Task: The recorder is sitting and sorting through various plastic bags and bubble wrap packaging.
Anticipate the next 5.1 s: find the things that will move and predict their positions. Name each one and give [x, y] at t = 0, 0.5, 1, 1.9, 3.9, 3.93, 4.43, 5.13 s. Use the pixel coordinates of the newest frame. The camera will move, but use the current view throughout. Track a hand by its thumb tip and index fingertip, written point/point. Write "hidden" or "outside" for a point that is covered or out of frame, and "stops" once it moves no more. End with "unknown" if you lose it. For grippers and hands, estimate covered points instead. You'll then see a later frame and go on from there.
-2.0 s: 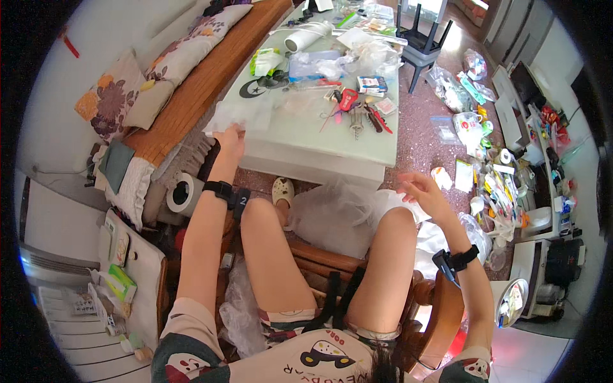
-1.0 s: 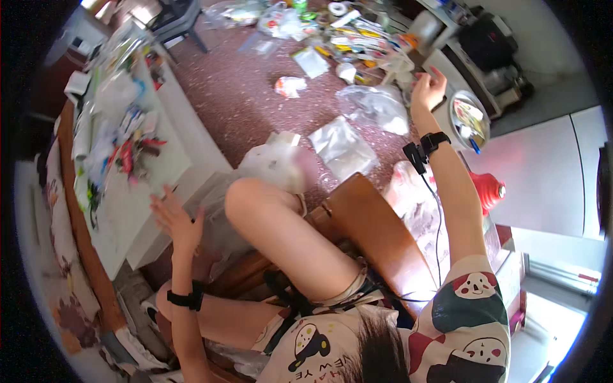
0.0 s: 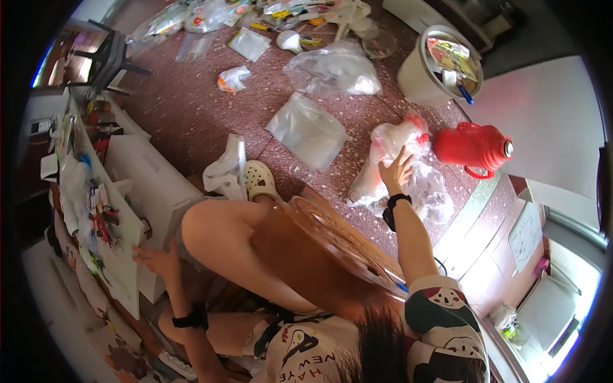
large translucent plastic bag with red print: [427, 193] [427, 193] [412, 199] [258, 115] [142, 353] [143, 356] [162, 360] [181, 377]
small white scrap: hidden hidden hidden hidden hidden hidden [210, 334] [229, 358]
left hand: [170, 238]/[132, 247] [165, 238]/[130, 246] [164, 240]/[129, 248] [162, 248]/[133, 243] [125, 358]/[118, 346] [123, 362]/[116, 348] [138, 351]/[135, 342] [140, 338]/[137, 333]
right hand: [381, 162]/[402, 144] [357, 172]/[370, 153] [399, 182]/[410, 161] [336, 27]/[327, 36] [129, 289]/[137, 260] [116, 294]/[124, 263] [164, 302]/[161, 292] [215, 353]/[205, 352]

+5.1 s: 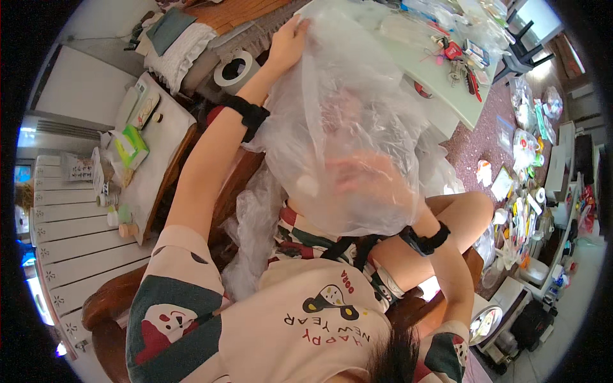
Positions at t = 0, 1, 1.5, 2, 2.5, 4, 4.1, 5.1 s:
large translucent plastic bag with red print: [340, 124] [344, 120] [344, 115] [345, 116] [367, 120] [419, 149] [422, 151] [412, 146]
left hand: [308, 22]/[305, 17] [311, 27]/[308, 22] [309, 33]/[307, 29] [308, 20]/[305, 16] [300, 19]/[287, 12] [433, 154]/[422, 95] [436, 177]/[426, 105] [404, 111]/[396, 112]
right hand: [348, 183]/[337, 159] [300, 179]/[294, 151] [277, 161]/[274, 133] [352, 176]/[356, 148] [398, 194]/[397, 168] [406, 176]/[401, 155] [402, 167]/[398, 146] [433, 131]/[432, 108]

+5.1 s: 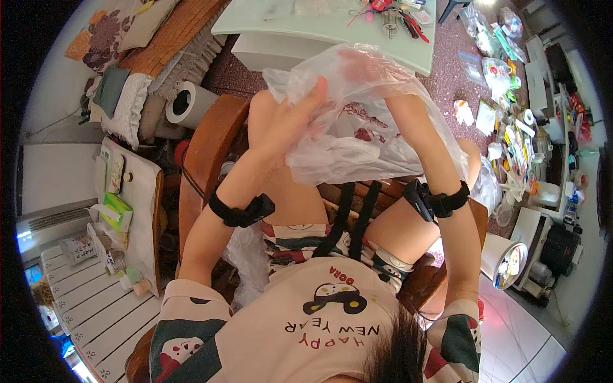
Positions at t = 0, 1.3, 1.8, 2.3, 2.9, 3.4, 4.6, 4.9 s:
large translucent plastic bag with red print: [359, 120] [370, 125] [369, 124] [367, 130] [369, 130] [370, 128] [327, 143] [361, 152]
small white scrap: hidden hidden hidden [362, 116] [361, 116] [360, 119] [549, 227] [536, 246]
left hand: [331, 88]/[330, 90] [347, 117]/[346, 107] [353, 121]/[346, 107] [345, 123]/[342, 109] [342, 120]/[337, 114] [347, 116]/[339, 105] [281, 111]/[284, 119] [403, 160]/[396, 159]
right hand: [379, 95]/[369, 71] [361, 123]/[362, 109] [363, 120]/[366, 114] [370, 117]/[372, 114] [374, 112]/[367, 111] [365, 117]/[362, 122] [557, 230]/[558, 214] [544, 264]/[541, 262]

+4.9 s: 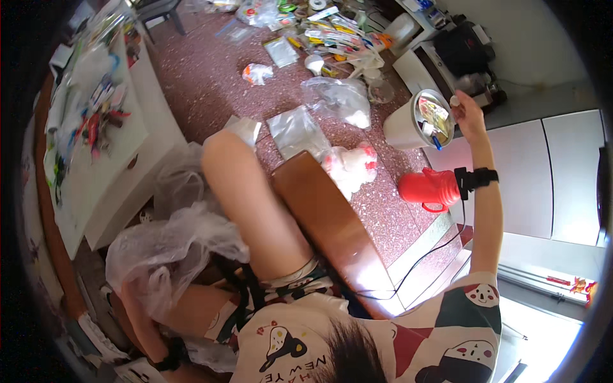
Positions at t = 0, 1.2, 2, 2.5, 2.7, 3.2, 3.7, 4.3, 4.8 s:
large translucent plastic bag with red print: [168, 251] [176, 216] [116, 215] [198, 63] [222, 74] [205, 95] [380, 66] [383, 62] [339, 39]
left hand: [199, 219]/[205, 215] [117, 241]/[128, 231] [97, 255]/[94, 239] [95, 110]/[118, 119] [150, 47]/[177, 77] [143, 75]/[133, 53] [220, 70]/[185, 35] [208, 63]/[218, 77] [145, 78]/[176, 69]
right hand: [481, 106]/[476, 107] [347, 28]/[333, 18] [187, 73]/[184, 55] outside [343, 31]/[328, 18] [305, 59]/[298, 54] unknown

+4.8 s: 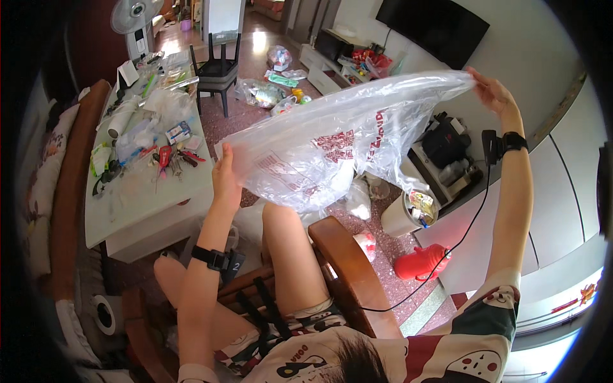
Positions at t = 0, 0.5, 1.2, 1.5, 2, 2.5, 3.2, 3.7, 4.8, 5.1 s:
large translucent plastic bag with red print: [335, 144] [326, 138] [334, 150] [315, 152] [312, 156] [316, 157] [328, 142] [332, 134] [306, 144] [321, 188]
left hand: [223, 144]/[240, 146] [218, 144]/[234, 151] [229, 161]/[240, 156] [212, 159]/[226, 158] [224, 173]/[228, 170] [215, 161]/[217, 159] [209, 150]/[209, 145] [207, 151]/[220, 149] [247, 200]/[256, 196] [233, 205]/[237, 207]
right hand: [472, 70]/[466, 69] [465, 51]/[461, 50] [451, 41]/[452, 48] [449, 47]/[440, 47] [452, 65]/[443, 64] [461, 79]/[456, 86] [467, 49]/[460, 45] [459, 28]/[455, 24] [449, 46]/[449, 46] [430, 112]/[428, 113]

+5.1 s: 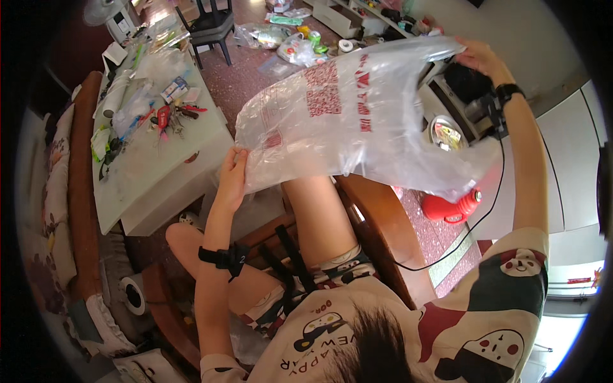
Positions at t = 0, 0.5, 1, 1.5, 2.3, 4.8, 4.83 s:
large translucent plastic bag with red print: [345, 120] [324, 159] [320, 152] [325, 133] [409, 140] [279, 149] [273, 152]
left hand: [244, 149]/[250, 150] [241, 158]/[246, 158] [235, 158]/[239, 158] [228, 159]/[233, 159] [231, 140]/[235, 123] [151, 249]/[167, 213] [159, 250]/[172, 216]
right hand: [463, 40]/[460, 41] [414, 172]/[399, 174] [452, 132]/[446, 127] [490, 109]/[483, 101] [501, 75]/[492, 67] outside outside

